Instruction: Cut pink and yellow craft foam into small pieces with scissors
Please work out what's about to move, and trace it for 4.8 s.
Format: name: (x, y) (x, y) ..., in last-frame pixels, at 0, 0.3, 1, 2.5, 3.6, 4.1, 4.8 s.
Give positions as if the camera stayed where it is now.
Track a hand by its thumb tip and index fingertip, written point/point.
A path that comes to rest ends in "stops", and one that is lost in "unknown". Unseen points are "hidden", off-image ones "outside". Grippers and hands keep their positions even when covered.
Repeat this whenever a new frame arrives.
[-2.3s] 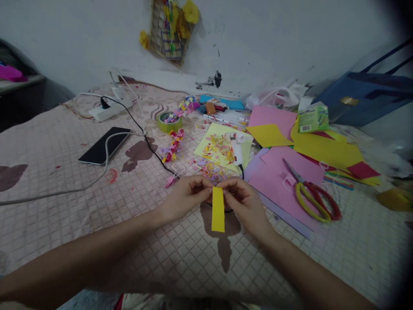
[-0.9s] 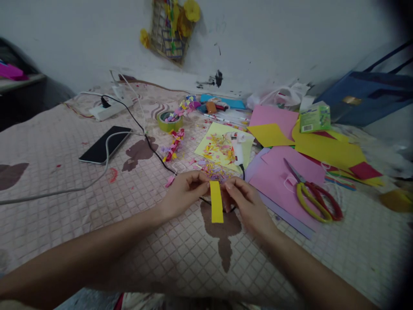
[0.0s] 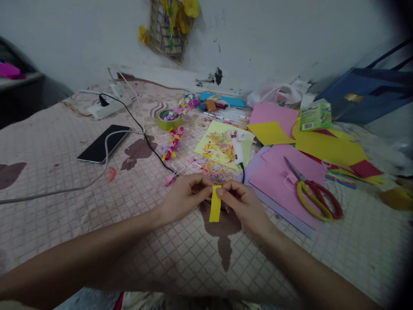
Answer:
yellow craft foam strip: (216, 204) (217, 204) (216, 200) (210, 211) (210, 204) (208, 206) (209, 202)
left hand: (214, 190)/(215, 192) (216, 191)/(216, 193) (217, 193)/(217, 193) (220, 192)/(212, 200) (222, 197)/(221, 205) (219, 195)/(221, 200) (217, 190)/(220, 195)
right hand: (216, 189)/(221, 199) (217, 190)/(223, 199) (218, 190)/(222, 195) (218, 189)/(219, 203) (219, 189)/(222, 197) (220, 194)/(219, 201) (221, 197)/(214, 196)

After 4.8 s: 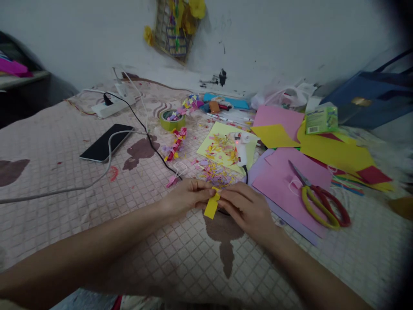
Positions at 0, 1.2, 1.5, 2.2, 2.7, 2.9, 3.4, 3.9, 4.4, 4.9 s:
yellow craft foam strip: (212, 205) (216, 194) (213, 208) (212, 196) (213, 197) (214, 198) (216, 206) (214, 208) (227, 191) (220, 205)
left hand: (220, 193)/(223, 198) (219, 186)/(225, 188) (223, 194)/(226, 205) (221, 186)/(215, 192) (221, 188)/(216, 193) (221, 188)/(216, 193) (223, 193)/(220, 193) (222, 196)/(218, 196) (225, 198)/(220, 201) (223, 197)/(220, 200)
right hand: (224, 201)/(217, 199) (230, 193)/(229, 194) (231, 200)/(227, 202) (225, 195)/(224, 192) (224, 197)/(225, 195) (224, 195)/(225, 195) (224, 196)/(225, 197) (223, 197)/(223, 196) (227, 195)/(223, 198) (228, 201)/(217, 195)

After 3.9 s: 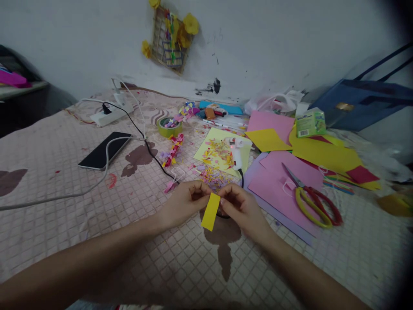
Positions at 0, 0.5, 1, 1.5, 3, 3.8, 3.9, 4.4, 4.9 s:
yellow craft foam strip: (211, 212) (223, 195) (217, 208) (218, 207) (211, 213) (208, 216) (208, 216) (209, 212) (209, 207)
left hand: (218, 199)/(214, 200) (221, 201)/(216, 205) (219, 200)/(217, 203) (216, 195)/(217, 198) (217, 196)/(214, 206) (219, 196)/(211, 206) (220, 197)/(212, 207) (219, 200)/(213, 206) (220, 202)/(218, 209)

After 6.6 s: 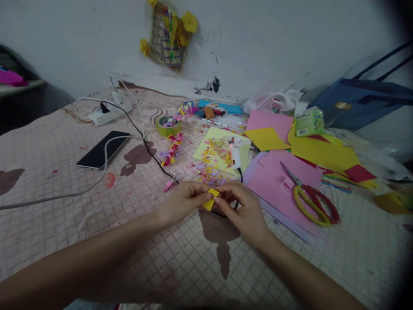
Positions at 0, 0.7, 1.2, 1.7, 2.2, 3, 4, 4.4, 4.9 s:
yellow craft foam strip: (211, 200) (210, 206) (213, 201) (211, 202) (213, 201) (214, 203) (222, 191) (220, 192) (215, 203)
right hand: (219, 198)/(216, 194) (219, 202)/(216, 197) (222, 196)/(224, 197) (218, 200)/(218, 190) (223, 199)/(212, 192) (223, 202)/(210, 195) (220, 196)/(216, 195) (220, 194)/(215, 194) (225, 200)/(210, 194)

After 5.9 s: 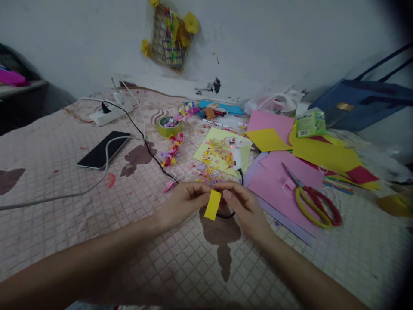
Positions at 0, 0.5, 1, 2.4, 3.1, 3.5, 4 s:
right hand: (224, 192)/(216, 189) (217, 196)/(215, 191) (217, 196)/(214, 193) (217, 195)/(213, 192) (219, 192)/(212, 192) (215, 196)/(211, 193) (217, 206)/(209, 201)

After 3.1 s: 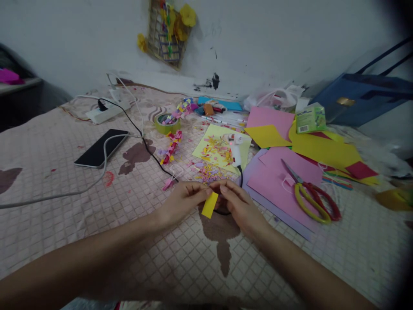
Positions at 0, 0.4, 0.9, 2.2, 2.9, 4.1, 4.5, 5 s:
yellow craft foam strip: (210, 205) (210, 208) (207, 204) (214, 188) stops
right hand: (218, 188)/(211, 189) (214, 192)/(210, 190) (216, 202)/(208, 197) (216, 192)/(218, 194) stops

